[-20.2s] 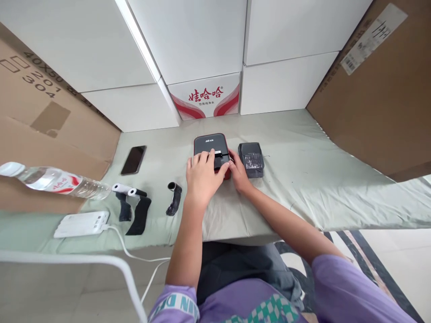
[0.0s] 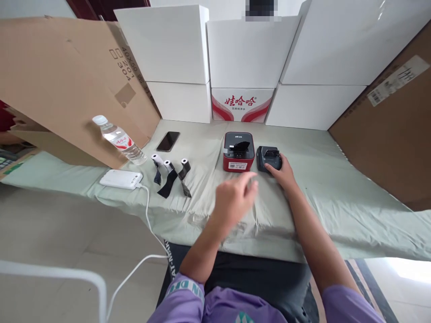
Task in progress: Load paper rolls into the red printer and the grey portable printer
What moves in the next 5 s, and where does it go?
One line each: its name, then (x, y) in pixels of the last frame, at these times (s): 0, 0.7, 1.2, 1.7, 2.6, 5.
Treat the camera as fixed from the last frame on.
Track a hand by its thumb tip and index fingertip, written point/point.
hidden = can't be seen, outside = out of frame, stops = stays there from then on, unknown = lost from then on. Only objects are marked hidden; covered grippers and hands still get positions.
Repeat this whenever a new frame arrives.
grey portable printer: (269, 159) (269, 159) (270, 159) (270, 158) (269, 156) (260, 156)
left hand: (256, 190)/(256, 184) (214, 118)/(211, 119) (227, 123)/(219, 120) (234, 131)/(232, 131) (228, 151)/(228, 133) unknown
right hand: (265, 165)/(277, 153) (265, 164)/(277, 153) (265, 165)/(277, 153) (265, 164)/(277, 153) (266, 165)/(279, 153) (196, 154)/(190, 150)

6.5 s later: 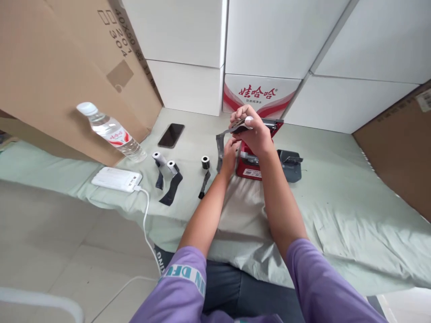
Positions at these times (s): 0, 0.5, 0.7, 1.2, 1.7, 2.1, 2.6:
paper roll with shiny grey tail: (238, 125) (255, 144) (256, 146) (253, 143) (252, 140) (256, 142) (254, 152)
right hand: (236, 120)/(239, 118) (257, 150)/(251, 131) (257, 156)/(249, 137) (255, 152)/(248, 138) (263, 149)/(258, 133) (264, 148)/(260, 137) (258, 151)/(251, 145)

